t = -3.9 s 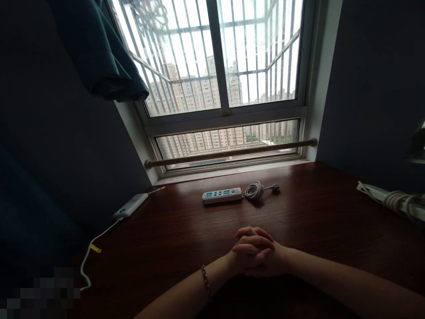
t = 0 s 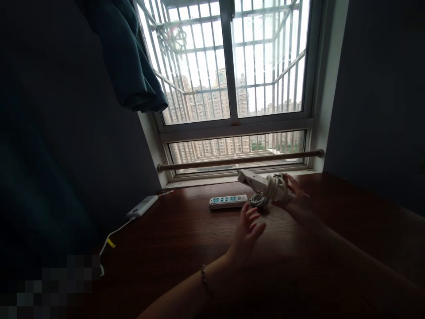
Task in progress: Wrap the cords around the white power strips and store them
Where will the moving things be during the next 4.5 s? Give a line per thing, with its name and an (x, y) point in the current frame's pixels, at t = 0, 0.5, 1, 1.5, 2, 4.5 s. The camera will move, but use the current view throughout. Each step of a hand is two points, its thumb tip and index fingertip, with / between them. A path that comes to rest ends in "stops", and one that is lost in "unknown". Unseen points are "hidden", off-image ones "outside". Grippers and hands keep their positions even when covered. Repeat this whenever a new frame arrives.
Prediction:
white power strip with cord wound around it: (267, 186) (223, 202) (233, 203) (245, 191) (238, 193) (239, 191)
left hand: (261, 223)/(249, 203) (219, 186)/(230, 190) (217, 186)/(234, 191) (245, 215)/(243, 214) (248, 221)/(246, 204) (243, 211)/(233, 202)
right hand: (275, 200)/(287, 175) (231, 213)/(238, 187) (239, 204)/(234, 202) (245, 198)/(254, 187) (237, 216)/(249, 192) unknown

